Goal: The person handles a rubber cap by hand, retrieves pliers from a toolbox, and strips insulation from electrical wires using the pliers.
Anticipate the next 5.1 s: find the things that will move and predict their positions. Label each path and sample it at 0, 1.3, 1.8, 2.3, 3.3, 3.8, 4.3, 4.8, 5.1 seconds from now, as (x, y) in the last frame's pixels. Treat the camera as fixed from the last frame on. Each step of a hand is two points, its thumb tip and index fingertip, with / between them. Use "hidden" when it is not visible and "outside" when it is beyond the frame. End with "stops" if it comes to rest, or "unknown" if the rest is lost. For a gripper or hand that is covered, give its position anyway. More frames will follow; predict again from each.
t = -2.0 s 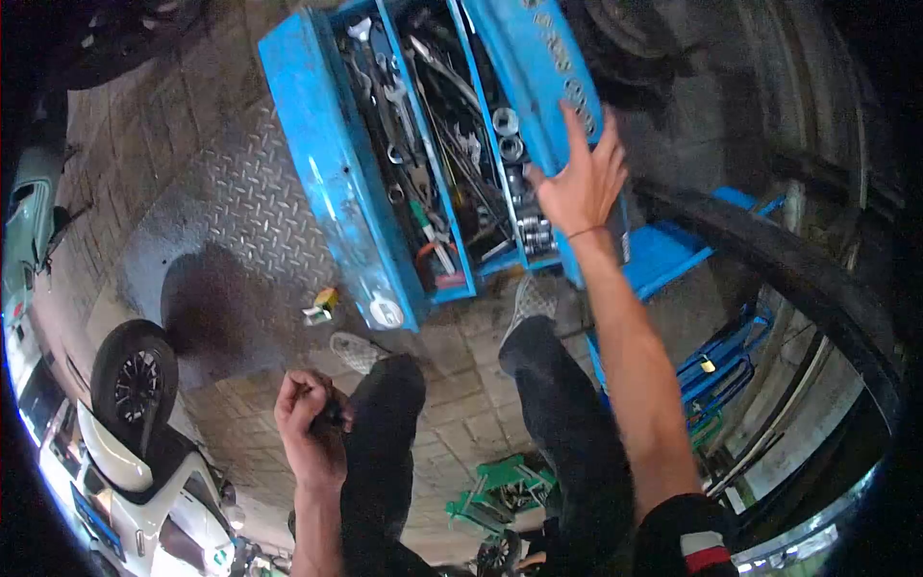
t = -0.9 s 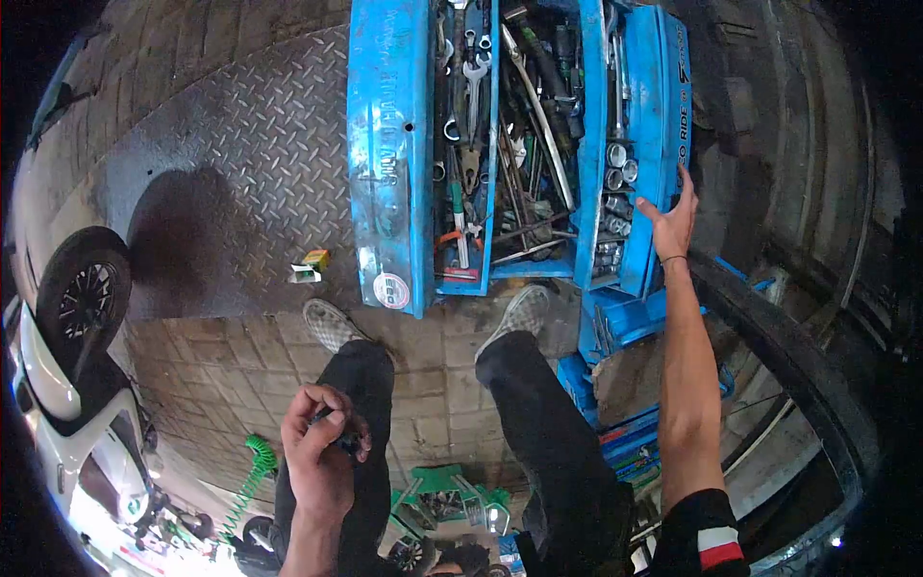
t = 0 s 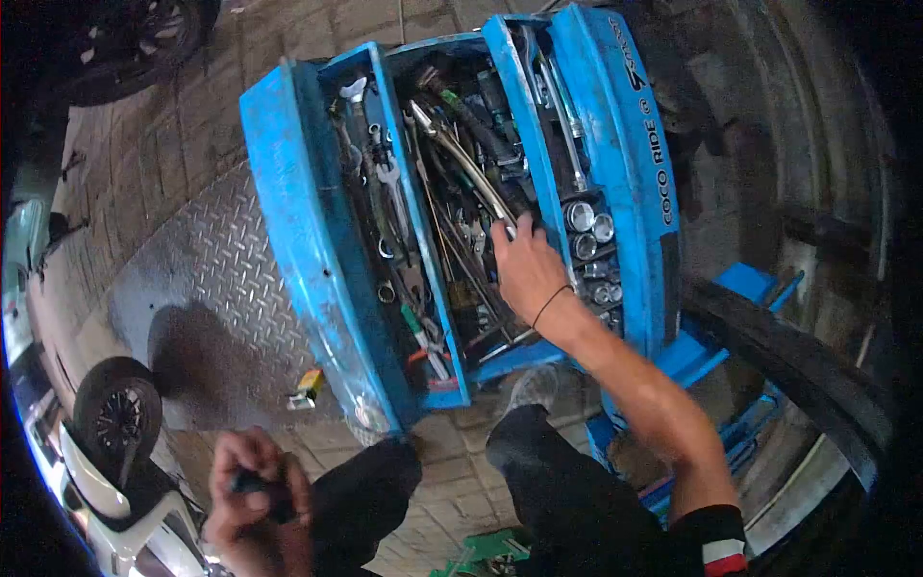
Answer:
dark green-handled pliers: (265, 493) (251, 569) hidden hidden hidden hidden hidden hidden hidden
large silver adjustable wrench: (473, 176) (492, 297) stops
left hand: (257, 505)/(254, 463) outside/(211, 545) outside/(205, 561) outside unknown
right hand: (508, 256)/(497, 219) (450, 146)/(452, 141) (456, 164)/(455, 146) (516, 95)/(537, 77) unknown

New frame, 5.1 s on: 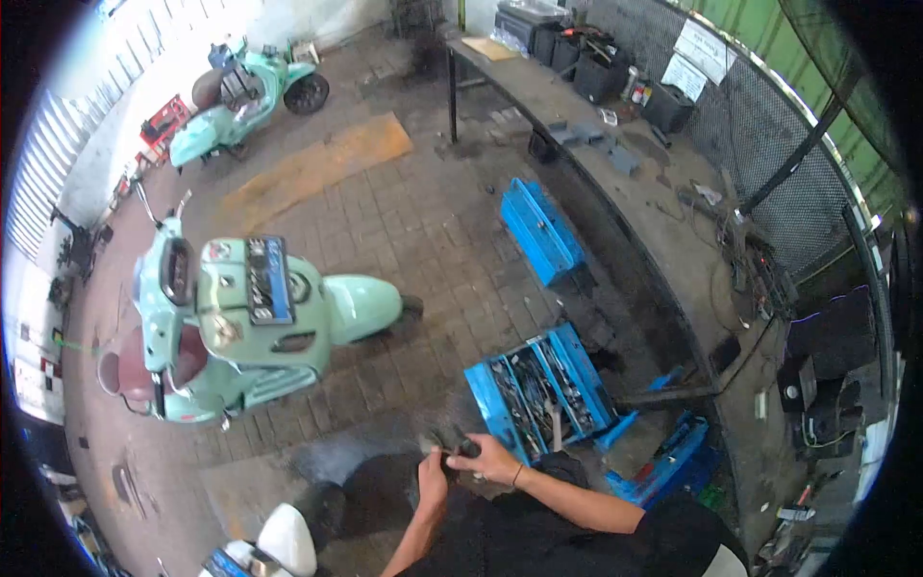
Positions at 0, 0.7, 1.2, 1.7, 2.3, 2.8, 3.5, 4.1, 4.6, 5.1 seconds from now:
dark green-handled pliers: (461, 446) (469, 257) (531, 98) (543, 90) (547, 61) (540, 65) (541, 64) (543, 69) stops
black plastic bin: (600, 78) (600, 78) (600, 78) (600, 78) (600, 78) (600, 78) (600, 78) (606, 79) (607, 97) (607, 67)
left hand: (434, 447)/(455, 457) (418, 281)/(422, 283) (415, 153)/(412, 158) (440, 78)/(439, 79) (508, 37)/(509, 38) (569, 31)/(572, 31) (574, 30)/(576, 32) (595, 54)/(597, 57) (597, 73)/(602, 76) (592, 45)/(598, 43)
right hand: (449, 461)/(454, 450) (459, 259)/(468, 258) (526, 103)/(536, 97) (541, 93)/(551, 91) (543, 62)/(552, 60) (539, 66)/(547, 67) stops

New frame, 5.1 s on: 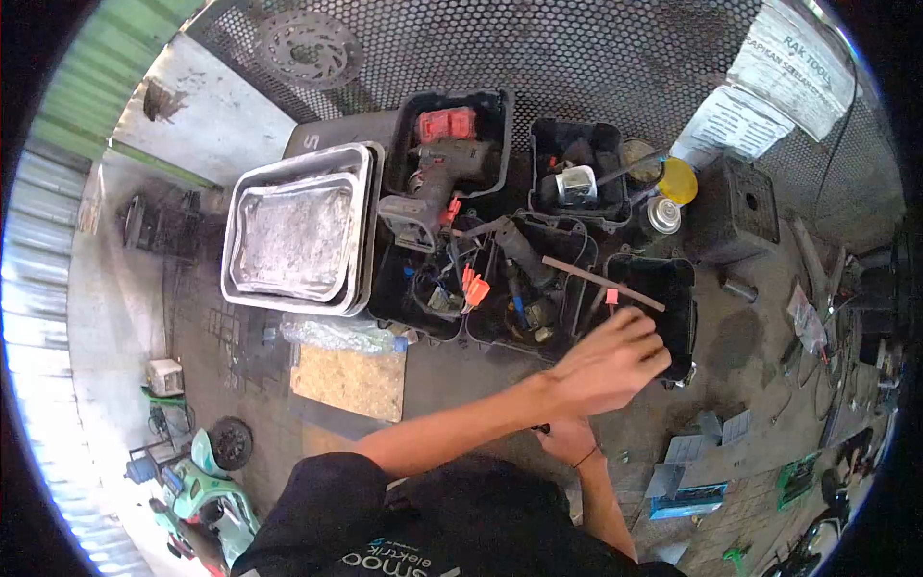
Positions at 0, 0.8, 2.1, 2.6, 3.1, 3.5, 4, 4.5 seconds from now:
dark green-handled pliers: (541, 428) (532, 416) (521, 410) (528, 420) (512, 431) (506, 442) (510, 440) (513, 437)
grey and red cordless drill: (431, 188) (451, 169) (445, 157) (433, 194) stops
switch harness with orange connectors: (450, 286) (450, 286) (450, 286) (450, 286) (450, 286) (445, 295) (308, 321) (312, 364)
left hand: (637, 373)/(653, 358) (504, 221)/(483, 195) (458, 157)/(432, 146) (396, 293)/(391, 291) (467, 416)/(447, 425) (440, 315)/(435, 302) (273, 334)/(285, 328) (286, 339)/(284, 330)
right hand: (533, 431)/(536, 402) (534, 431)/(538, 404) (525, 424)/(530, 397) (532, 437)/(536, 409) (518, 445)/(519, 422) stops

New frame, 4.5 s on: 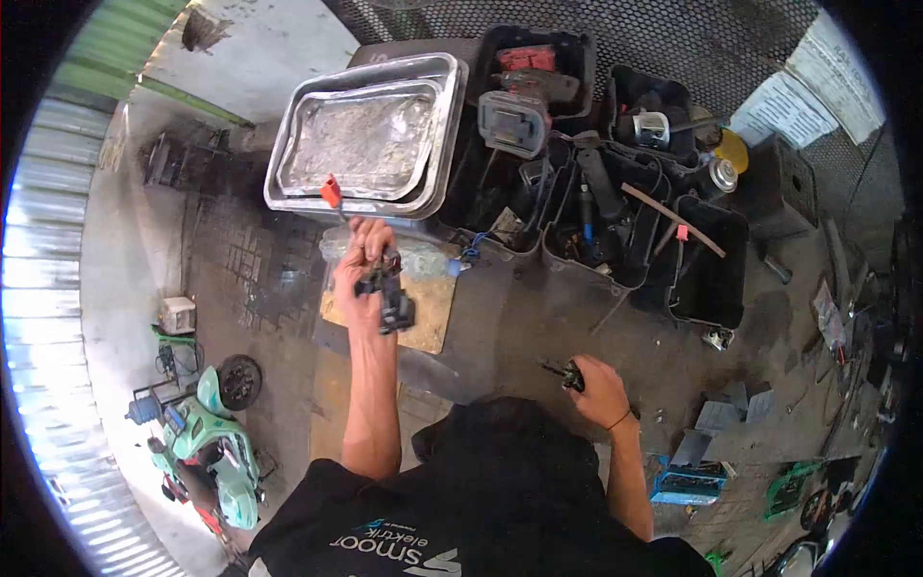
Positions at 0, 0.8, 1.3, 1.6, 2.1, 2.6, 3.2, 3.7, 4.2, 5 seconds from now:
dark green-handled pliers: (565, 374) (573, 365) (620, 332) (608, 345) (562, 374) (575, 390) (608, 209) (529, 289) (511, 312) (503, 323)
switch harness with orange connectors: (369, 267) (434, 287) (528, 341) (529, 349) (534, 366) (542, 381) (529, 178) (518, 191) stops
small blue switch with wires: (469, 252) (469, 252) (469, 252) (469, 252) (469, 252) (469, 252) (440, 296) (446, 369) (433, 392) (406, 354)
left hand: (349, 231)/(347, 222) (411, 242)/(425, 245) (517, 332)/(531, 343) (536, 352)/(539, 348) (539, 371)/(533, 370) (524, 375)/(515, 372) (441, 281)/(447, 270) (457, 342)/(466, 343) (457, 366)/(458, 363) (429, 309)/(432, 310)
right hand: (568, 390)/(574, 363) (562, 374)/(575, 363) (579, 328)/(598, 334) (568, 345)/(588, 349) (543, 383)/(553, 371) (547, 402)/(554, 388) (553, 198)/(552, 186) (503, 295)/(519, 290) (469, 329)/(481, 317) (467, 319)/(483, 308)

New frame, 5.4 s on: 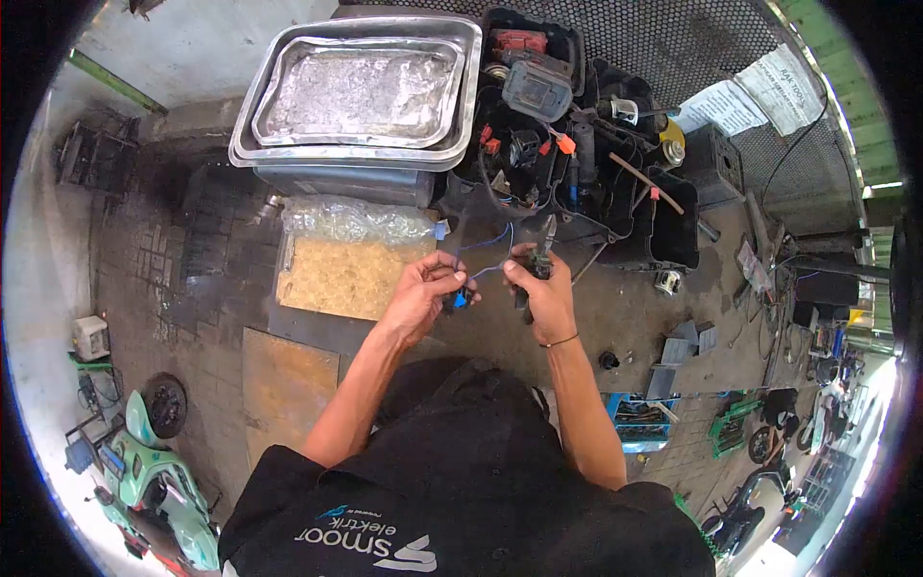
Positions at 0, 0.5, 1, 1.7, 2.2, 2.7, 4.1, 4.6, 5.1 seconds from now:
dark green-handled pliers: (539, 260) (505, 312) (485, 307) (474, 304) (470, 307) (485, 303) (525, 247) (525, 245) (516, 240)
small blue switch with wires: (459, 299) (445, 298) (441, 301) (433, 287) (434, 289) (430, 296) (452, 284) (448, 285) (447, 270)
left hand: (464, 275)/(462, 268) (461, 276)/(458, 267) (458, 282)/(458, 272) (440, 287)/(444, 253) (436, 287)/(442, 240) (432, 276)/(434, 239) (470, 274)/(469, 276) (466, 276)/(465, 276) (441, 235)/(449, 243)
right hand: (509, 263)/(515, 252) (485, 323)/(491, 304) (472, 321)/(479, 294) (469, 318)/(481, 302) (458, 321)/(476, 309) (469, 308)/(487, 302) (517, 261)/(526, 237) (515, 263)/(530, 237) (509, 250)/(522, 235)

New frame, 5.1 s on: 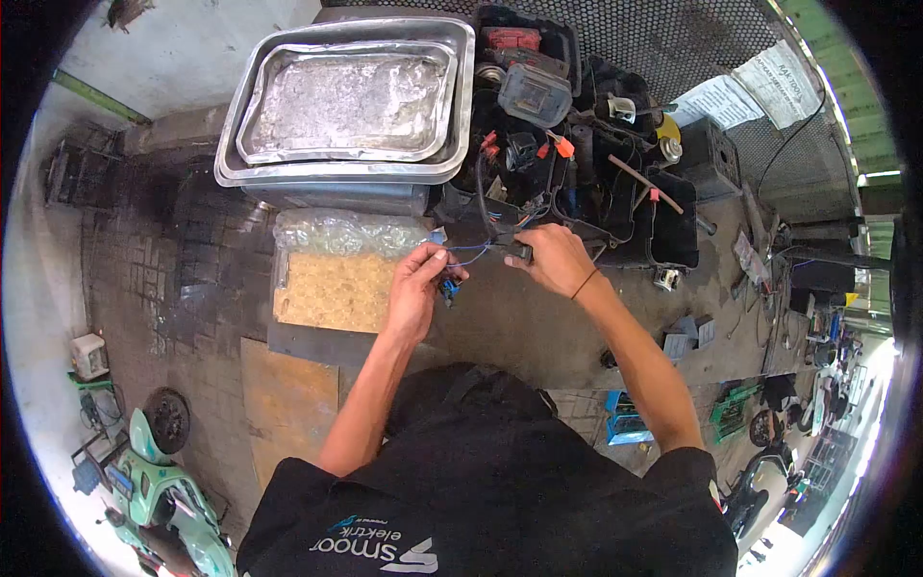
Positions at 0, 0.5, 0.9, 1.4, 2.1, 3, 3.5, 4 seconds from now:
dark green-handled pliers: (516, 250) (508, 249) (505, 256) (503, 254) (529, 351) (623, 554) (671, 554) (691, 549)
small blue switch with wires: (448, 287) (457, 272) (451, 282) (469, 242) (495, 261) hidden hidden hidden
short thin wire piece: hidden hidden hidden hidden (504, 314) (627, 546) (678, 544) (709, 543)
left hand: (441, 251)/(450, 258) (429, 238)/(442, 243) (428, 233)/(442, 235) (474, 258)/(466, 249) (503, 318)/(511, 323) (627, 548)/(629, 545) (682, 544)/(679, 541) (713, 537)/(712, 538)
right hand: (510, 261)/(522, 244) (501, 266)/(511, 245) (484, 272)/(496, 245) (496, 267)/(510, 251) (514, 363)/(518, 360) (628, 548)/(623, 546) (677, 546)/(674, 547) (696, 545)/(695, 543)

